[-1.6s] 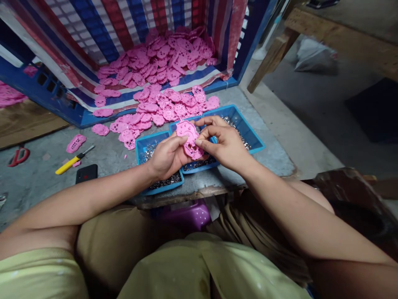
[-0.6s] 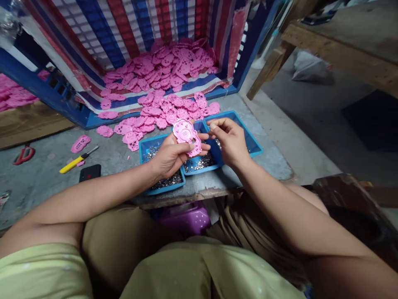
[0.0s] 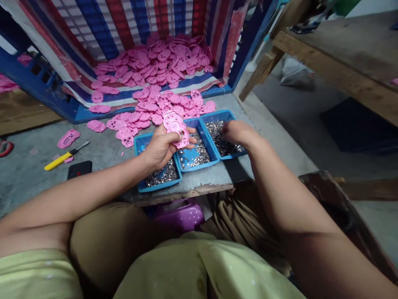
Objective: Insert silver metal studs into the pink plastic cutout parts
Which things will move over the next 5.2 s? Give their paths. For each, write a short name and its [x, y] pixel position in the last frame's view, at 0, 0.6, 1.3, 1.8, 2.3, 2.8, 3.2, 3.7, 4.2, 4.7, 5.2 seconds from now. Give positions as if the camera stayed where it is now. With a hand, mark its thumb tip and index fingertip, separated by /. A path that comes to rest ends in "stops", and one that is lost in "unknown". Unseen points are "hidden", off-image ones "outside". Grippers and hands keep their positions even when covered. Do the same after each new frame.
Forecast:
pink plastic cutout part: [176, 130] [181, 136] [183, 138] [185, 140] [183, 137] [183, 131] [188, 133] [187, 134] [183, 130] [170, 124] [173, 125]
blue tray of silver studs: [157, 163] [157, 163] [157, 163] [157, 163] [157, 163] [157, 163] [157, 163] [157, 163] [157, 163] [158, 165] [177, 167]
small silver metal stud: hidden hidden [197, 139] [197, 149] [194, 144] [197, 133] [200, 136] hidden hidden hidden hidden
left hand: [185, 138]/[184, 118] [189, 140]/[188, 121] [196, 144]/[191, 133] [202, 147]/[194, 138] [198, 148]/[192, 132] [187, 133]/[189, 113] [197, 143]/[194, 115] [199, 144]/[195, 116] [188, 139]/[188, 113] [182, 133]/[173, 107] [183, 135]/[175, 109]
right hand: [224, 135]/[221, 133] [226, 134]/[225, 134] [195, 140]/[204, 139] [197, 147]/[202, 146] [189, 145]/[199, 145] [198, 133]/[202, 136] [197, 135]/[202, 139] [195, 138]/[201, 141] [203, 128]/[205, 127] [170, 180]/[180, 176] [184, 166]/[186, 169]

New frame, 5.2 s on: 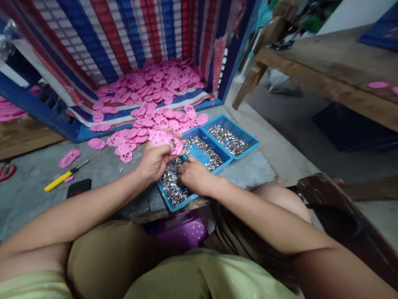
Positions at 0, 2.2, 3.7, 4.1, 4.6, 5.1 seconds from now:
pink plastic cutout part: [167, 142] [168, 152] [171, 154] [172, 155] [174, 148] [177, 152]
left hand: [176, 151]/[168, 127] [177, 160]/[176, 138] [188, 148]/[181, 147] [187, 146]/[182, 145] [187, 161]/[178, 138] [191, 167]/[180, 144]

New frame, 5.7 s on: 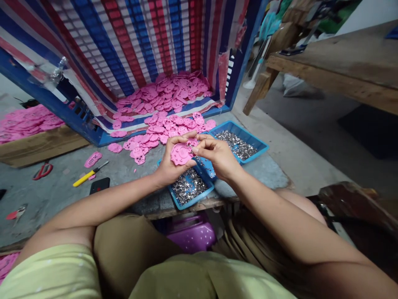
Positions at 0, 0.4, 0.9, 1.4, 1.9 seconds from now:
left hand: [197, 166]/[188, 145] [197, 166]/[187, 145] [198, 164]/[187, 145] [193, 156]/[185, 136] [185, 154]/[183, 131]

